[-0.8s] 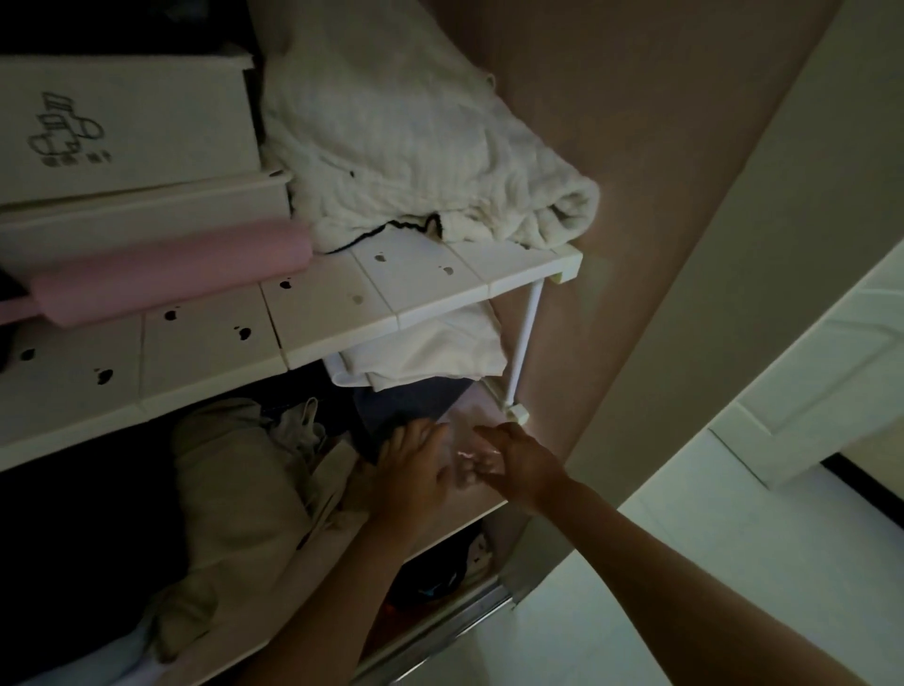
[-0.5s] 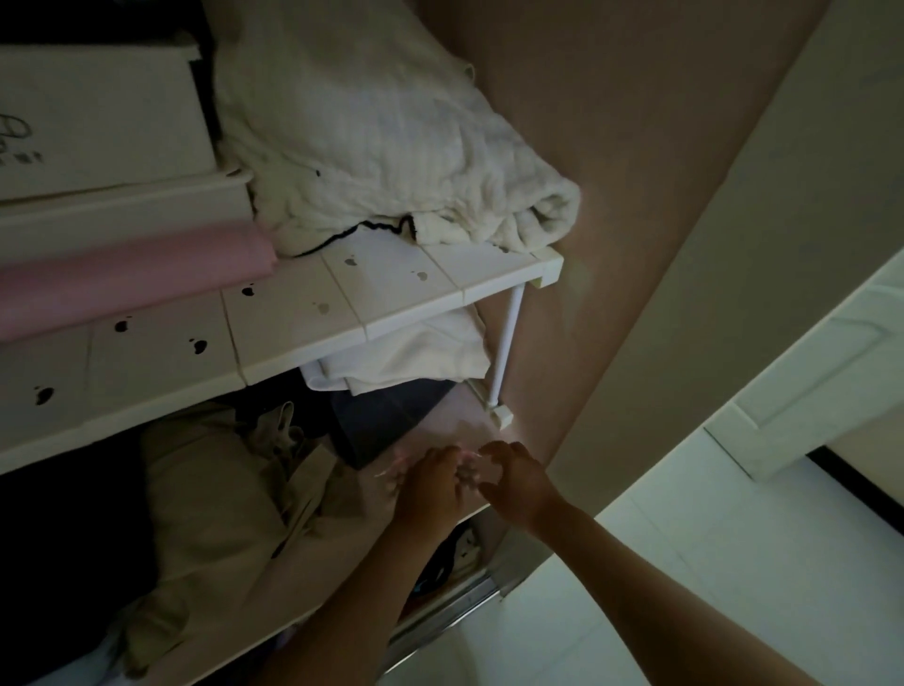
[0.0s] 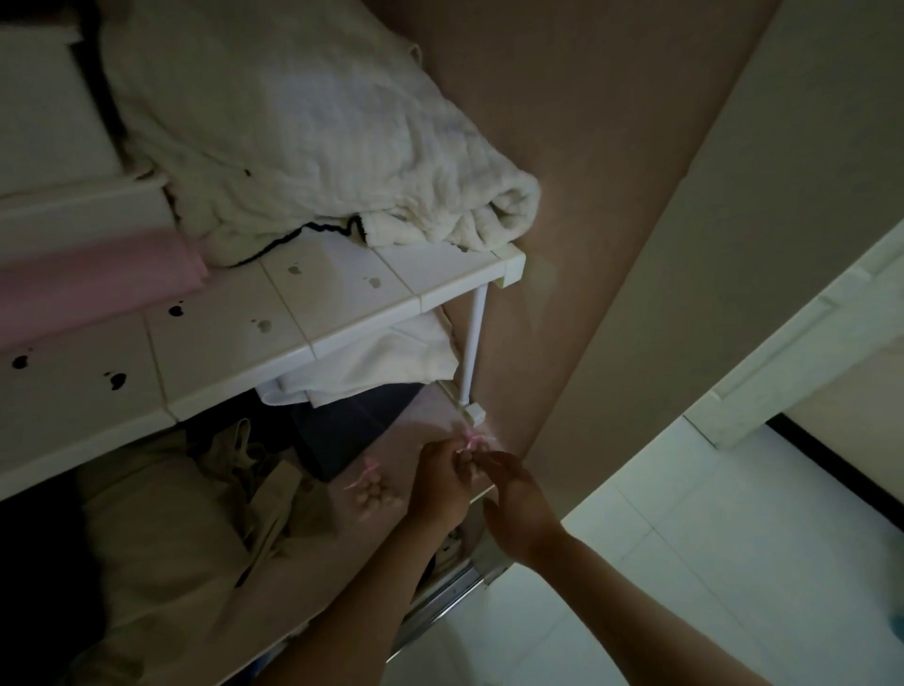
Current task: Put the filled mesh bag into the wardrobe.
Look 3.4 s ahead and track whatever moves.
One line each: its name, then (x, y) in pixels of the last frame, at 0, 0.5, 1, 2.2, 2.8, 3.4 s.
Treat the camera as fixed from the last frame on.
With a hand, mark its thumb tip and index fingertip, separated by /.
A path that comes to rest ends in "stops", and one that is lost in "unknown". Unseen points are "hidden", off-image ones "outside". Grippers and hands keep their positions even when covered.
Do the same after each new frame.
small pink mesh bag of beads: (468, 454) (479, 441) (490, 444) (490, 444) hidden hidden
small pink mesh bag of beads: (370, 489) (370, 489) (375, 469) (575, 402) hidden hidden
left hand: (472, 464)/(473, 451) (479, 453)/(482, 424) (379, 472)/(362, 434) (608, 431)/(595, 398) unknown
right hand: (501, 508)/(475, 457) (501, 492)/(479, 434) (432, 476)/(420, 442) (583, 456)/(591, 353) unknown

